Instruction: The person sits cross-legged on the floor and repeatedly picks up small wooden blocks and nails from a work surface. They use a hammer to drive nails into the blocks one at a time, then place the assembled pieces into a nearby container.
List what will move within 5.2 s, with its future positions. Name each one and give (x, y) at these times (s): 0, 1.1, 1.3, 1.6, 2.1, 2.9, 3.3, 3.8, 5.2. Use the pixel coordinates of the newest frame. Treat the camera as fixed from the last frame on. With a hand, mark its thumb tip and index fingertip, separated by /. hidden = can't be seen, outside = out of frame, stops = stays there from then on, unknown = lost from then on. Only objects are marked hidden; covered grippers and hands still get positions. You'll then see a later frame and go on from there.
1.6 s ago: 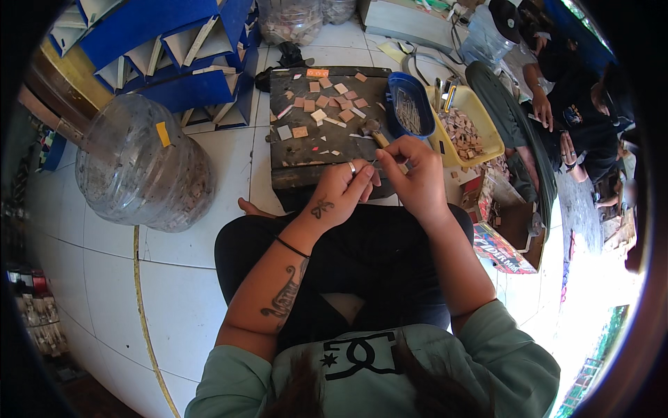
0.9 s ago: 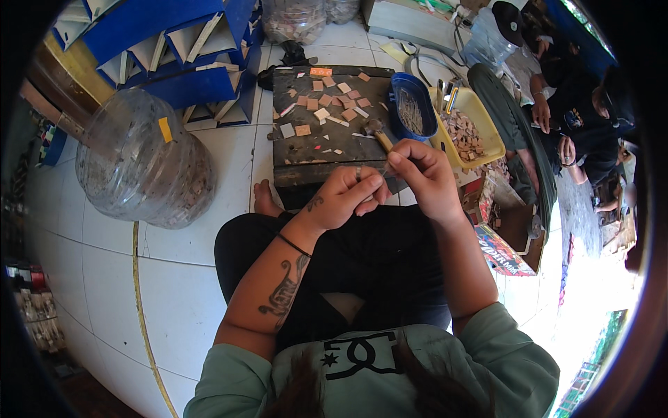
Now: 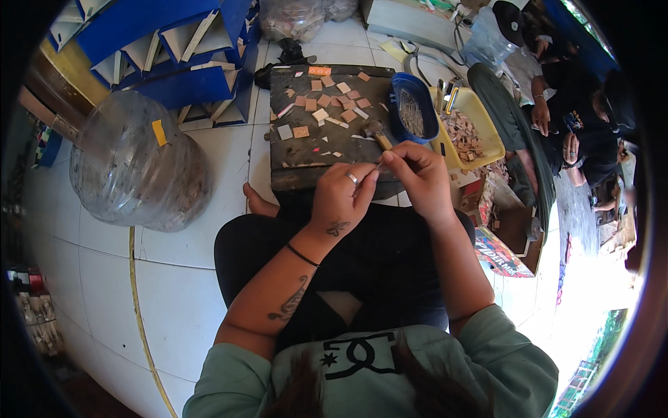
wooden-handled hammer: (384, 142) (384, 142) (384, 142) (384, 142) (384, 142) (402, 168) (408, 176) (414, 178) (415, 194)
small wooden block: (373, 169) hidden hidden hidden hidden hidden hidden hidden (358, 178)
left hand: (375, 171)/(376, 164) (370, 164)/(376, 173) (371, 167)/(378, 181) (374, 170)/(380, 191) (375, 170)/(377, 179) (362, 161)/(357, 162) (362, 161)/(358, 163) (359, 162)/(357, 162) (359, 182)/(363, 170)
right hand: (385, 157)/(379, 161) (382, 149)/(376, 157) (383, 150)/(379, 159) (386, 153)/(383, 161) (382, 151)/(382, 157) (415, 202)/(423, 180) (436, 233)/(434, 207) (438, 238)/(439, 211) (436, 241)/(437, 213)

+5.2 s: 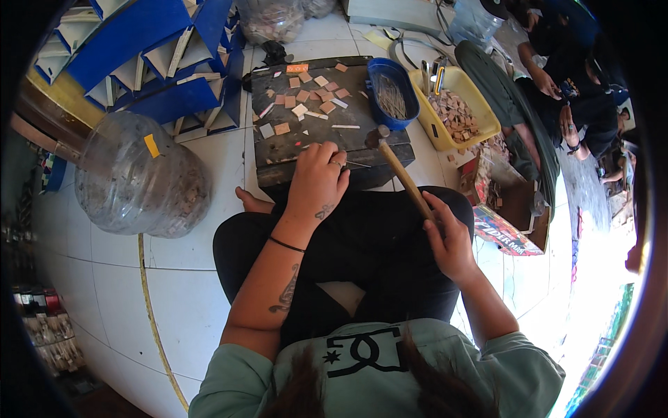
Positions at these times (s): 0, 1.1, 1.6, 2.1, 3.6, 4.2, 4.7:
wooden-handled hammer: (404, 178) (372, 144) (359, 127) stops
small wooden block: (343, 167) (319, 182) hidden hidden hidden hidden hidden
left hand: (345, 171)/(347, 159) (339, 184)/(336, 171) (323, 123)/(317, 106) (323, 110)/(318, 102) (338, 163)/(337, 159) stops
right hand: (428, 223)/(427, 194) (384, 186)/(382, 154) (461, 106)/(466, 97) (383, 98)/(383, 97) (361, 140)/(358, 136) (358, 144)/(361, 141) (356, 147)/(359, 144)

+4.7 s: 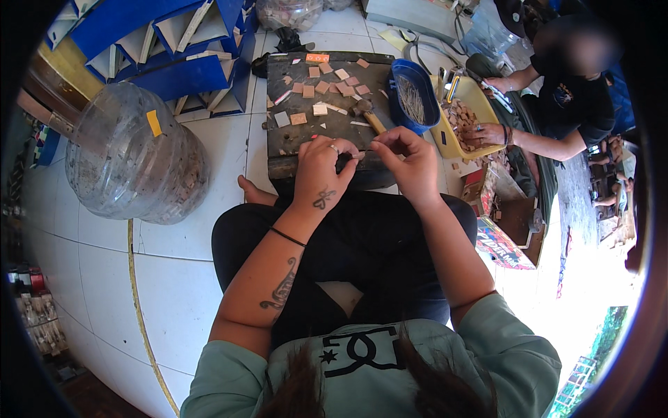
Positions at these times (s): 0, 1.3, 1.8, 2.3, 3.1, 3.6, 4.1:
wooden-handled hammer: (378, 126) (391, 146) (416, 161) (414, 180) (426, 164) (422, 175) (405, 188)
thin metal nail: (366, 150) hidden hidden hidden hidden (372, 163) (361, 155)
small wooden block: (357, 155) (360, 153) (358, 154) (360, 155) (355, 144) (349, 159) (344, 163)
left hand: (354, 159)/(352, 153) (362, 153)/(360, 153) (360, 153)/(358, 154) (358, 153)/(358, 154) (357, 146)/(353, 143) (352, 161)/(351, 151) (346, 164)/(347, 161)
right hand: (374, 146)/(377, 144) (400, 169)/(411, 141) (445, 226)/(439, 192) (448, 240)/(445, 204) (445, 219)/(446, 189) (438, 221)/(439, 195) (426, 232)/(426, 204)

